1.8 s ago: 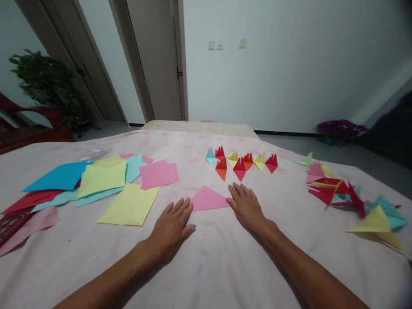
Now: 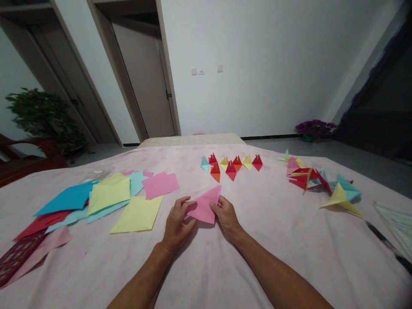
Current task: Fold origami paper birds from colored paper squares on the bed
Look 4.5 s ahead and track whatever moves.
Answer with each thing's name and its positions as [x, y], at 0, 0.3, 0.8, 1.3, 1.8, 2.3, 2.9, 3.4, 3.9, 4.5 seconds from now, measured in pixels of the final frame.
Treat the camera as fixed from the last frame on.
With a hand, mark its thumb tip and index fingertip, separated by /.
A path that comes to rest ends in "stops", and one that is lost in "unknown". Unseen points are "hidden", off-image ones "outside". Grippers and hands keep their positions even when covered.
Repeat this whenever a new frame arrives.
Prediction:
pink paper square: [205, 208] [205, 205] [197, 200] [197, 200] [201, 213] [210, 206] [210, 196] stops
left hand: [191, 218]/[196, 204] [191, 209]/[196, 207] [182, 201]/[184, 209] [181, 200]/[185, 199] [192, 202]/[194, 196] [194, 210]/[205, 202] [200, 199]/[198, 207] [199, 201]/[196, 206] [199, 199]/[196, 205] [202, 200]/[207, 192]
right hand: [210, 202]/[208, 197] [215, 198]/[210, 198] [210, 202]/[210, 196] [211, 202]/[210, 195] [215, 209]/[208, 197] [222, 204]/[216, 203] [219, 195]/[218, 196] [220, 195]/[218, 188] [218, 195]/[218, 193] [218, 195]/[219, 193]

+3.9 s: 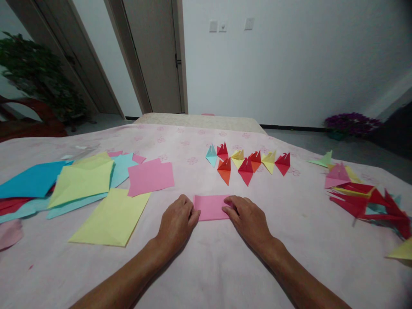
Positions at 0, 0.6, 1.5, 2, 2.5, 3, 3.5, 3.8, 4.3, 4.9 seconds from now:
pink paper square: [212, 207] [215, 208] [213, 209] [219, 210] [217, 216] [215, 240] [216, 231] [217, 236] [217, 230] [216, 217]
left hand: [197, 209]/[192, 217] [201, 212]/[210, 202] [184, 240]/[193, 220] [210, 218]/[213, 192] [218, 233]/[217, 193] [198, 256]/[199, 246] [180, 225]/[196, 225] [196, 230]/[207, 213] [186, 225]/[204, 218] [196, 219]/[199, 219]
right hand: [225, 207]/[226, 203] [226, 207]/[227, 203] [238, 210]/[238, 208] [233, 220]/[238, 198] [231, 226]/[229, 200] [246, 230]/[230, 219] [238, 244]/[230, 245] [244, 235]/[238, 242] [247, 240]/[228, 233] [235, 236]/[230, 234]

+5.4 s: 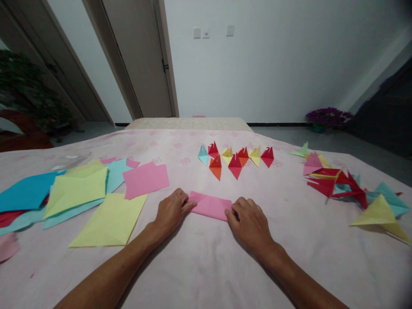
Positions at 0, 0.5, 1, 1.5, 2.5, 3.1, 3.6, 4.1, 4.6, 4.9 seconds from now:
pink paper square: [210, 206] [210, 206] [209, 206] [209, 205] [204, 206] [207, 200] stops
left hand: [193, 202]/[186, 208] [195, 201]/[187, 205] [200, 202]/[204, 198] [185, 225]/[202, 215] [189, 200]/[187, 203] [176, 200]/[191, 199] [184, 220]/[187, 219] [181, 219]/[187, 214] [175, 218]/[181, 214] [166, 214]/[174, 214]
right hand: [229, 210]/[235, 219] [229, 209]/[233, 216] [225, 210]/[218, 201] [224, 227]/[212, 219] [225, 229]/[211, 218] [214, 217]/[209, 216] [221, 221]/[205, 216] [210, 224]/[201, 217] [209, 217]/[202, 216] [215, 222]/[201, 217]

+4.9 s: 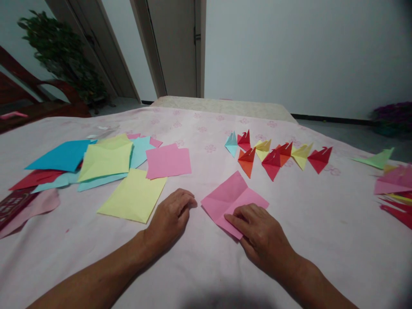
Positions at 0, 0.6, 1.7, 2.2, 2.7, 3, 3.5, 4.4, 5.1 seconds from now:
left hand: [187, 206]/[196, 208] [198, 208]/[208, 205] [204, 205]/[207, 206] [202, 206]/[206, 206] [203, 204]/[204, 206] [204, 200]/[200, 204] [205, 198]/[199, 202] [207, 204]/[206, 209] [208, 213]/[211, 215]
right hand: [244, 229]/[227, 218] [237, 228]/[225, 218] [243, 232]/[234, 228] [243, 240]/[235, 233] [242, 211]/[248, 225] [242, 209]/[249, 221] [243, 211]/[249, 222] [243, 221]/[237, 221] [247, 221]/[240, 218]

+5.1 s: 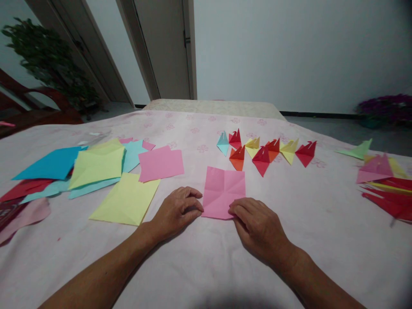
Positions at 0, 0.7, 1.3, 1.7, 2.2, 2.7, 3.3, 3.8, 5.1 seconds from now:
pink paper square: [224, 192] [225, 193] [224, 196] [218, 200] [220, 194] [217, 193] [214, 193] [214, 194] [212, 186]
left hand: [200, 211]/[203, 213] [199, 204]/[201, 209] [197, 199]/[199, 182] [198, 188]/[188, 169] [196, 190]/[195, 192] [194, 190]/[193, 192] [190, 187]/[186, 197] [189, 187]/[186, 196] [185, 185]/[182, 169]
right hand: [237, 216]/[230, 214] [236, 218]/[230, 217] [236, 218]/[233, 222] [245, 219]/[238, 224] [255, 196]/[251, 182] [258, 193]/[241, 190] [245, 198]/[243, 199] [246, 198]/[243, 199] [255, 195]/[253, 179]

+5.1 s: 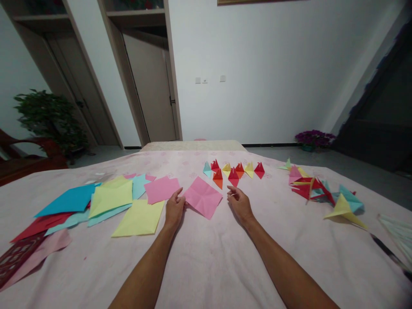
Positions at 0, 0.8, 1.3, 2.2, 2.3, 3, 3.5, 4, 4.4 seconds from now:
pink paper square: [203, 197] [202, 199] [201, 199] [200, 201] [200, 201] [201, 203] [202, 205] [203, 200] [199, 199]
left hand: [186, 197]/[182, 188] [188, 204]/[189, 198] [184, 205]/[188, 199] [183, 201]/[185, 197] [183, 201]/[185, 197] [187, 202]/[188, 195] [192, 203]/[193, 196] [192, 200]/[184, 187] [193, 204]/[184, 188]
right hand: [228, 195]/[227, 187] [222, 206]/[215, 204] [221, 204]/[215, 201] [221, 203]/[216, 192] [221, 203]/[216, 191] [223, 209]/[213, 201] [221, 207]/[213, 203] [220, 205]/[214, 204] [216, 212]/[209, 207]

